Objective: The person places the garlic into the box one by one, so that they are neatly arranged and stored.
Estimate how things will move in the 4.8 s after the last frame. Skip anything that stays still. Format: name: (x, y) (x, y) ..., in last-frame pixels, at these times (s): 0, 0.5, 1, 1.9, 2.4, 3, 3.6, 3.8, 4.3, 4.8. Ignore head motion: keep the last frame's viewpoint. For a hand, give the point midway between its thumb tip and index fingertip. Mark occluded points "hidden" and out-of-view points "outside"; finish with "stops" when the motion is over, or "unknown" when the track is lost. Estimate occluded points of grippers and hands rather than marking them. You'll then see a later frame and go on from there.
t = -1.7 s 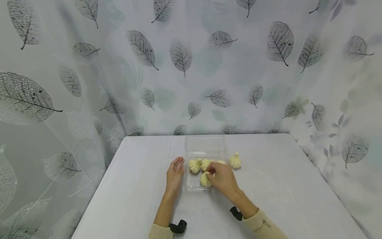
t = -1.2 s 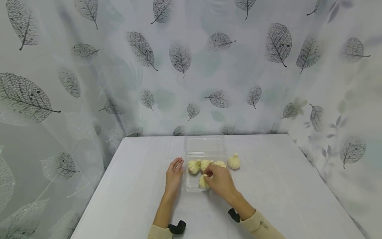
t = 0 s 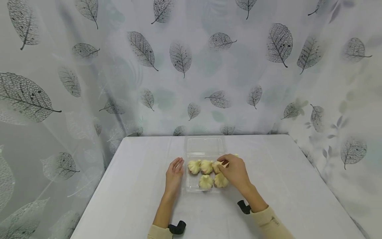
white garlic bulb: (234, 162) (234, 162) (234, 162) (234, 163) (234, 163) (236, 161) (235, 159) (233, 159) (227, 160) (218, 161)
right hand: (220, 164) (232, 156) (238, 153) (237, 157) (237, 156) (241, 153) (240, 150) (238, 151) (231, 152) (222, 153)

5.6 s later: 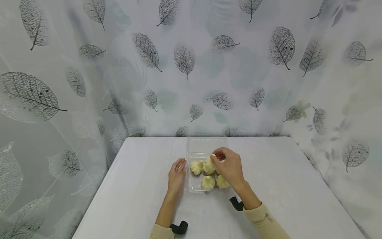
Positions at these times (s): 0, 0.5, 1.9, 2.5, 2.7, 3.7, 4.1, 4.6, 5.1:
white garlic bulb: (210, 164) (205, 167) (197, 173) (194, 179) (194, 180) stops
left hand: (185, 164) (185, 164) (185, 164) (185, 164) (185, 163) (185, 164) (184, 163) (184, 156) (187, 152)
right hand: (214, 156) (208, 159) (199, 166) (196, 171) (195, 173) (194, 175) (205, 171) (230, 153) (234, 152)

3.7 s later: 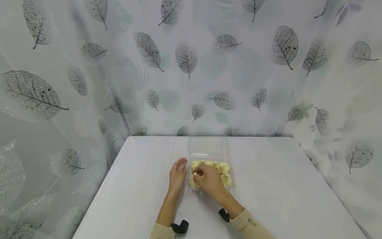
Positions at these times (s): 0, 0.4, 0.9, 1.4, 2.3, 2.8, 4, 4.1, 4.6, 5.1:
left hand: (186, 163) (185, 162) (185, 156) (188, 151) (191, 151) (191, 151) (192, 153) stops
right hand: (195, 175) (206, 171) (232, 153) (235, 152) (235, 153) (235, 153) (234, 155) (234, 155) (237, 153) (238, 156)

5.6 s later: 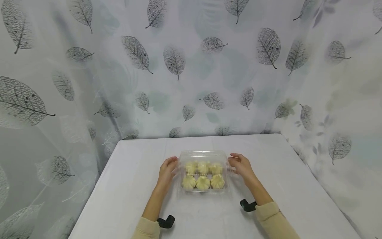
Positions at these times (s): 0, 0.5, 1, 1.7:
left hand: (178, 159) (177, 169) (179, 180) (181, 189)
right hand: (231, 157) (233, 165) (232, 179) (232, 189)

